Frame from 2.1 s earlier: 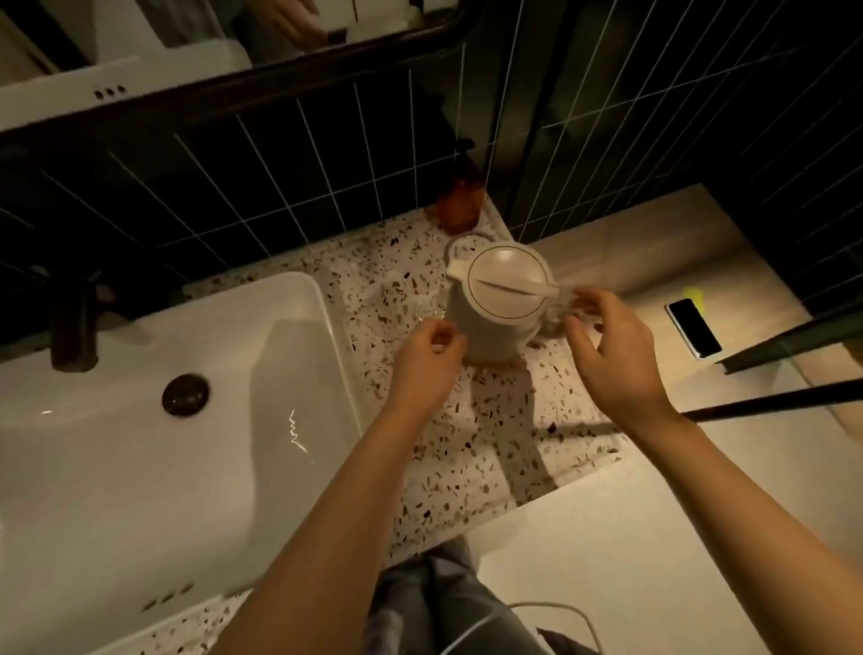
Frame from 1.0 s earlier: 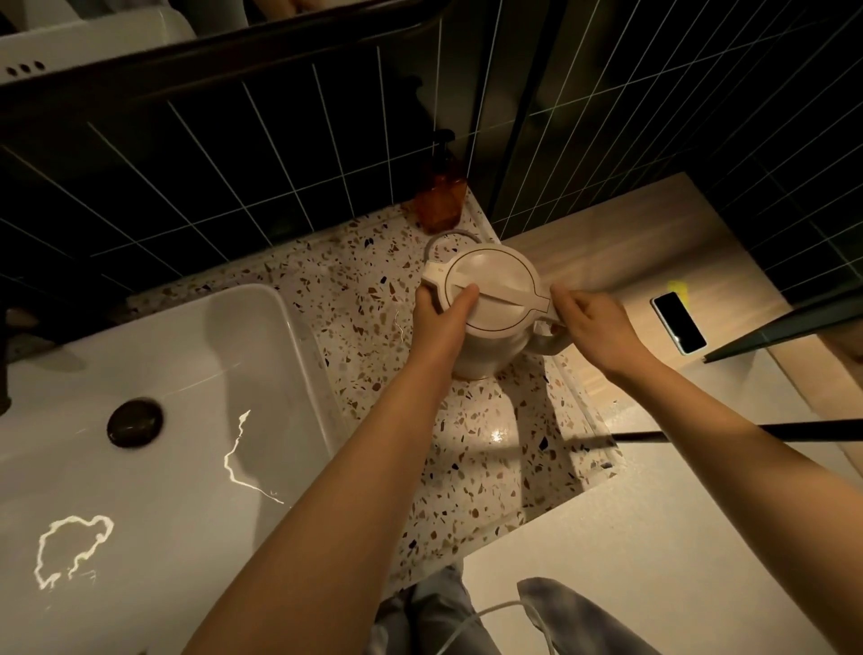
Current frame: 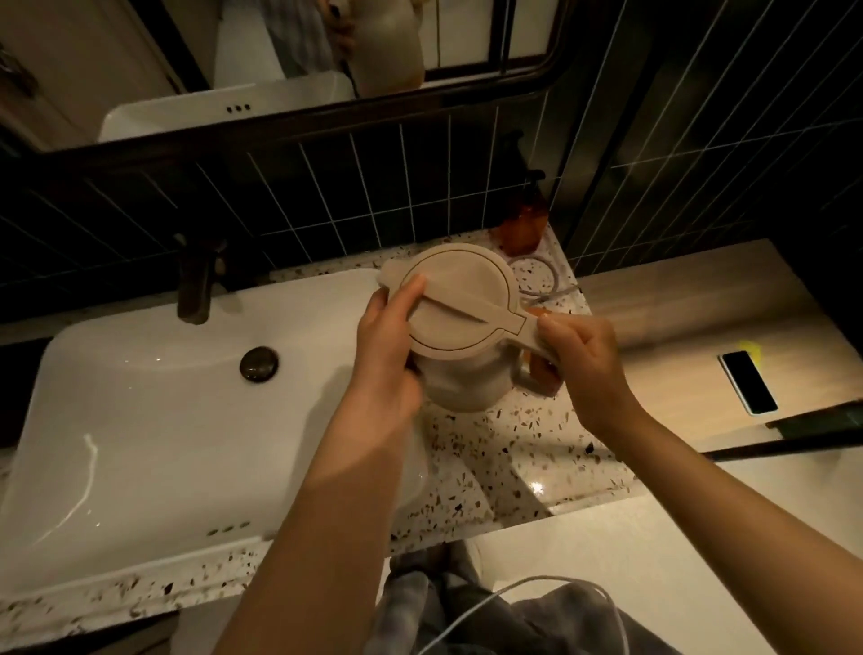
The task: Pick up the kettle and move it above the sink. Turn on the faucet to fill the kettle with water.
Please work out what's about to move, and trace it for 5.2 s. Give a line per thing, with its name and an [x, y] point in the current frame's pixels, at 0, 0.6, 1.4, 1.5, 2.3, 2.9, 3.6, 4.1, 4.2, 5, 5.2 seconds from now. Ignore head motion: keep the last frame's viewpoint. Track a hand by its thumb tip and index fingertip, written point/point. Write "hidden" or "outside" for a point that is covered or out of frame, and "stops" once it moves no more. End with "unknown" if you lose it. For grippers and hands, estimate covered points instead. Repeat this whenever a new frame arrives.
white electric kettle with hinged lid: [460, 324] [281, 363] [105, 419] [101, 420] [129, 383] [101, 386] [108, 400] [113, 404] [111, 405] [118, 410] [119, 408]
left hand: [422, 279]/[418, 272] [225, 321]/[238, 316] [24, 345]/outside [29, 343]/[40, 329] [78, 318]/[78, 293] [53, 324]/[56, 303] [110, 394]/[144, 394] [109, 405]/[121, 407] [98, 402]/[117, 404] [89, 404]/[117, 413] [93, 404]/[109, 423]
right hand: [543, 313]/[543, 365] [353, 344]/[371, 387] [194, 369]/[171, 413] [197, 363]/[181, 409] [197, 412]/[197, 410] [176, 425]/[153, 398] [155, 444]/[137, 421] [184, 392]/[179, 397] [199, 346]/[194, 353] [220, 243]/[214, 251] [207, 225]/[194, 234]

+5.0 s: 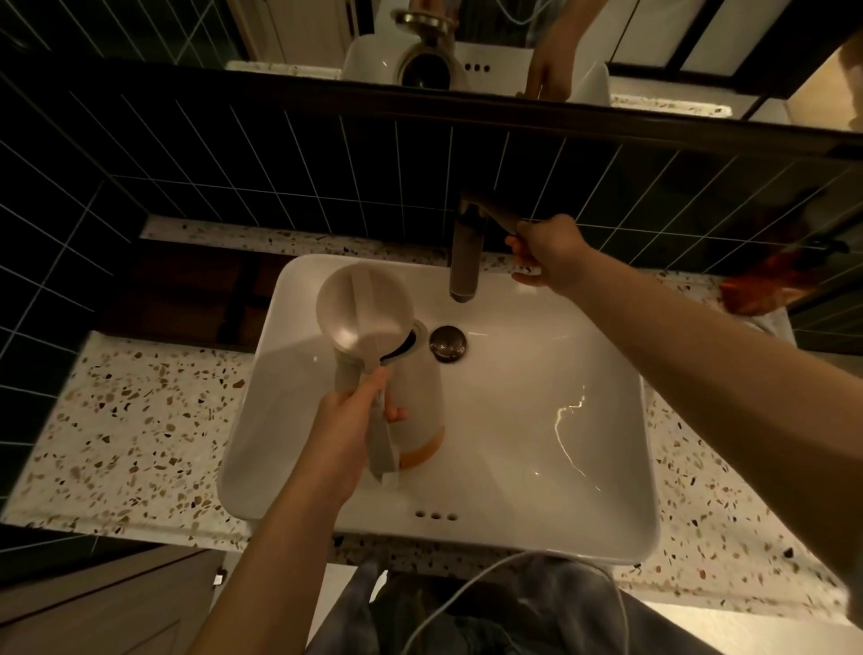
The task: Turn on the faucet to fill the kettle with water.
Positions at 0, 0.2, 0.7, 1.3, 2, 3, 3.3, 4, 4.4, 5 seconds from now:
white electric kettle with hinged lid: [398, 378] [399, 376] [410, 372] [447, 347] [458, 339] [450, 335] [452, 335] stops
left hand: [384, 367]/[394, 380] [383, 366]/[390, 390] [381, 342]/[384, 388] [422, 298]/[416, 356] [395, 299]/[418, 355] [418, 362]/[412, 355] [421, 360]/[417, 344] [427, 362]/[426, 352] stops
right hand: [522, 230]/[512, 236] [520, 209]/[511, 216] [522, 207]/[506, 224] [521, 206]/[504, 223] [483, 280]/[484, 287] [488, 288]/[486, 286] [494, 287]/[490, 285] stops

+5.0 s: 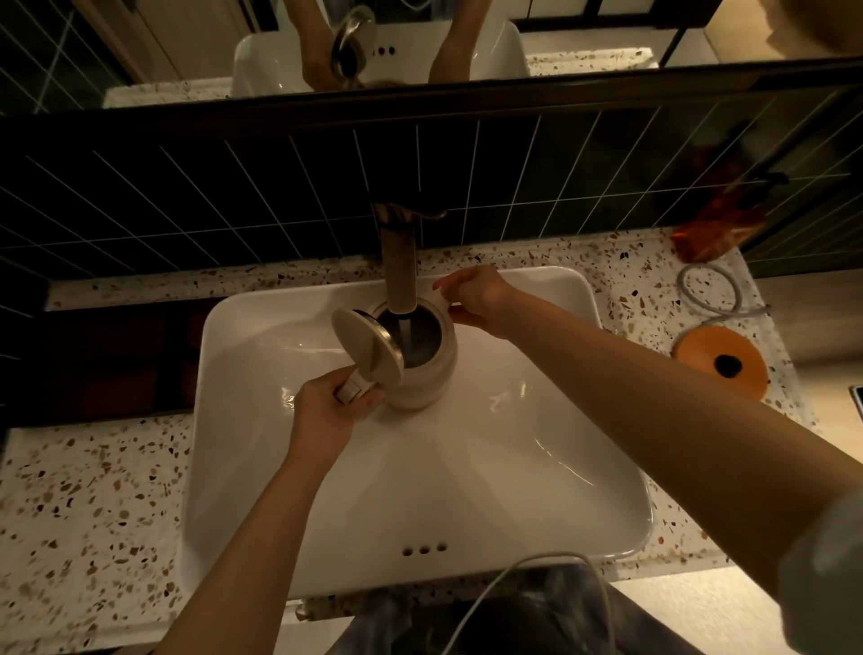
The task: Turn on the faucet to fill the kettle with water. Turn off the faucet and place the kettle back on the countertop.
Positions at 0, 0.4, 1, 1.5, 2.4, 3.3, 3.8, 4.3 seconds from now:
left hand: [380, 392]/[378, 380] [381, 392]/[379, 379] [379, 391]/[377, 382] [378, 384]/[366, 354] [367, 378]/[358, 344] [363, 376]/[356, 343] [364, 378]/[360, 356] [359, 396]/[359, 374]
right hand: [443, 293]/[435, 290] [445, 293]/[435, 290] [442, 292]/[435, 290] [444, 292]/[432, 286] [460, 282]/[462, 278] [471, 247]/[468, 230] [450, 293]/[440, 311] [456, 315]/[428, 326]

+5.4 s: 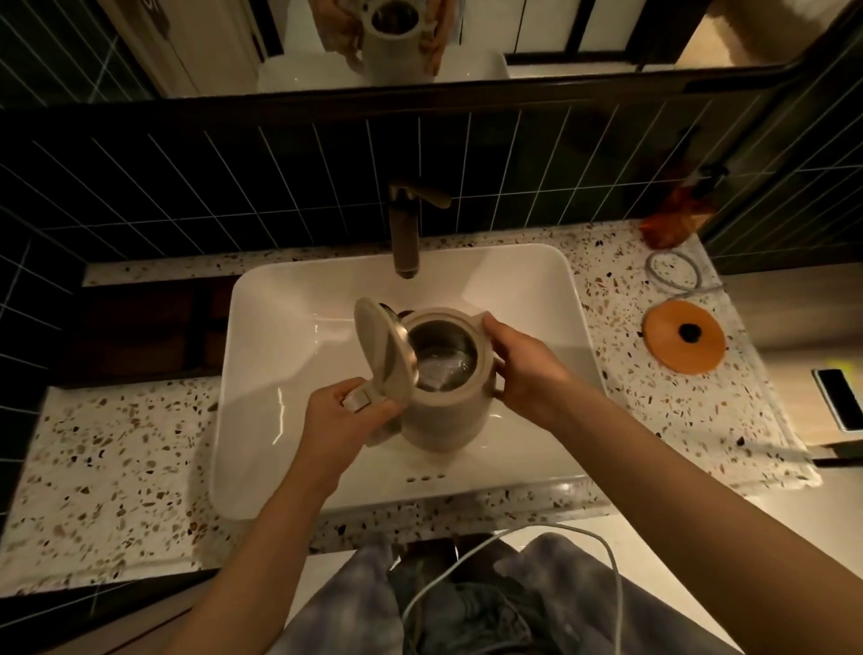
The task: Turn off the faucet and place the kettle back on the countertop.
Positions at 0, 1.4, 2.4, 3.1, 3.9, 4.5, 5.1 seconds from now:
white electric kettle with hinged lid: [438, 375] [469, 382] [731, 334] [787, 297] [761, 301] [773, 299] [765, 302]
left hand: [403, 400]/[393, 403] [428, 401]/[418, 399] [704, 342]/[682, 360] [767, 323]/[752, 318] [747, 328]/[739, 320] [759, 316]/[735, 336] [763, 272]/[752, 264]
right hand: [482, 316]/[459, 330] [510, 344]/[495, 344] [777, 299]/[750, 297] [818, 264]/[801, 259] [788, 270]/[771, 265] [808, 296]/[794, 301] [735, 326]/[719, 334]

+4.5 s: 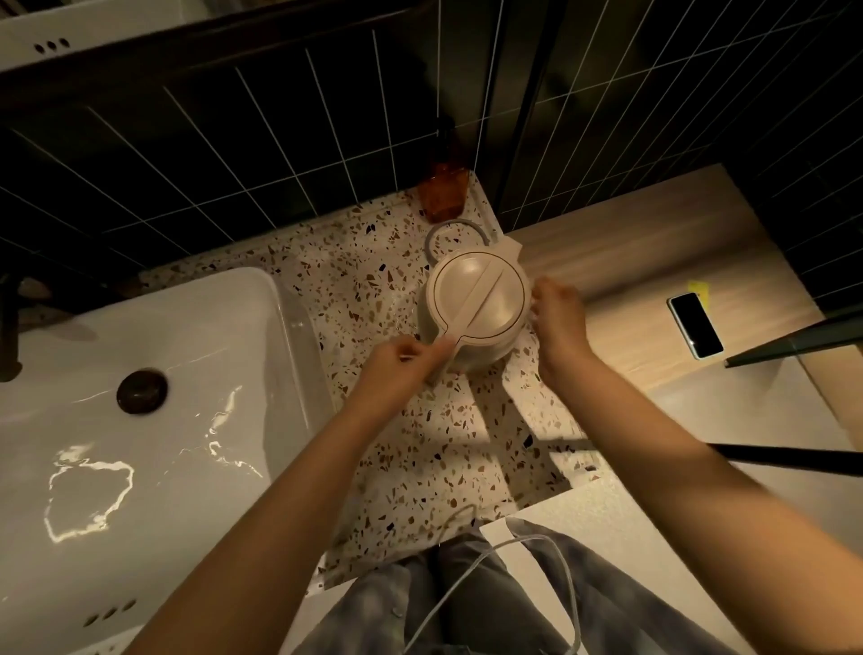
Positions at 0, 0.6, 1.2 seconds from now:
left hand: [451, 335]/[445, 357] [477, 265]/[478, 249] [462, 297]/[429, 232]
right hand: [531, 285]/[517, 294] [431, 352]/[418, 364] [516, 356]/[516, 362]

